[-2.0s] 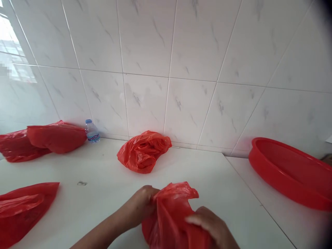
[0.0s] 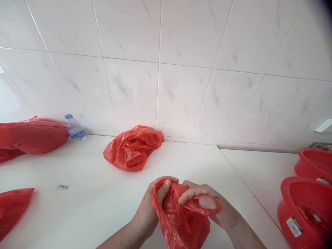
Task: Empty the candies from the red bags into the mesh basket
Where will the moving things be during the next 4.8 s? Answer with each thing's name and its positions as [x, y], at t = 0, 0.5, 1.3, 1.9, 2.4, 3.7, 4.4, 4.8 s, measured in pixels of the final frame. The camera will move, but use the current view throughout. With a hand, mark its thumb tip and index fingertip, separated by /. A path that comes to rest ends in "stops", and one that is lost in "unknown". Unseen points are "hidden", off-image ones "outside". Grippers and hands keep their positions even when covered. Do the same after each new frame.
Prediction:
red plastic bag with candies: [183, 218] [181, 217] [186, 217] [188, 222] [187, 219] [187, 210] [147, 220] [43, 190]
left hand: [169, 179]/[176, 181] [165, 178]/[172, 182] [182, 192]/[188, 191] [179, 211]/[194, 208] [176, 201]/[184, 198] unknown
right hand: [195, 201]/[180, 204] [197, 192]/[173, 195] [188, 191]/[189, 192] [188, 195]/[180, 191] [193, 205]/[178, 187] [198, 176]/[192, 176] [196, 180]/[195, 179] unknown

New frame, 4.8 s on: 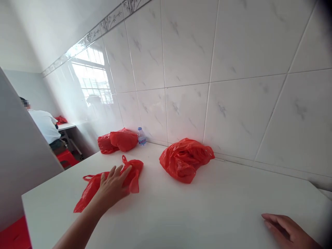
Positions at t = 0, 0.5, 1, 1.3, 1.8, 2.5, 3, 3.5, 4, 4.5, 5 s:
red plastic bag with candies: [130, 174] [131, 171] [132, 165] stops
red plastic bag with loop handles: hidden hidden hidden hidden [204, 171] [234, 201] [250, 196] [233, 205] [226, 208] [260, 219] outside
small crumpled red plastic bag: hidden hidden hidden hidden [213, 161] [251, 186] [272, 185] [237, 175] stops
left hand: [126, 188]/[133, 169] [136, 172]/[141, 170] [185, 166]/[176, 149] [182, 168]/[188, 154] [183, 162]/[179, 151] [206, 195]/[220, 183] [212, 182]/[208, 163] [212, 181]/[217, 187] [213, 182]/[218, 188] [205, 179]/[208, 180] outside

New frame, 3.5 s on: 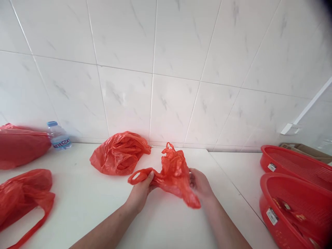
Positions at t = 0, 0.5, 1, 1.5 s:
red plastic bag with loop handles: [171, 184] [166, 190] [186, 187] [185, 216]
left hand: [155, 171]/[160, 175] [156, 172]/[160, 175] [149, 171]/[153, 171] [174, 225]/[185, 234]
right hand: [191, 168]/[189, 172] [181, 196]/[179, 189] [216, 179]/[212, 180] [209, 196]/[206, 199]

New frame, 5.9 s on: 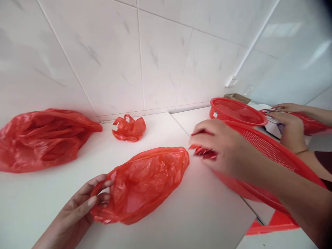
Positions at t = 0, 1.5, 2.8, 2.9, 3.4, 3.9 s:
red plastic bag with loop handles: hidden [88, 172] [109, 167] [103, 172] [95, 188] [110, 192]
right hand: [205, 149]/[195, 151] [189, 109]/[187, 115] [125, 155]/[127, 131] [125, 136]/[125, 129] [135, 122]/[113, 142] [116, 140]/[121, 147]

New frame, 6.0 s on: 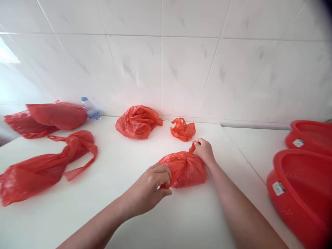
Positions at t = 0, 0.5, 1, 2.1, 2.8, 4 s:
red plastic bag with loop handles: [183, 170] [175, 177] [74, 157] stops
small crumpled red plastic bag: [183, 129] [183, 129] [181, 129] [169, 152] [173, 147] [180, 146]
left hand: [170, 190]/[167, 194] [164, 177]/[179, 166] [86, 158]/[85, 145] [168, 148]/[168, 148] unknown
right hand: [194, 142]/[192, 142] [196, 143]/[195, 143] [183, 135]/[189, 125] [186, 159]/[180, 159] [182, 149]/[185, 144] [187, 148]/[185, 145]

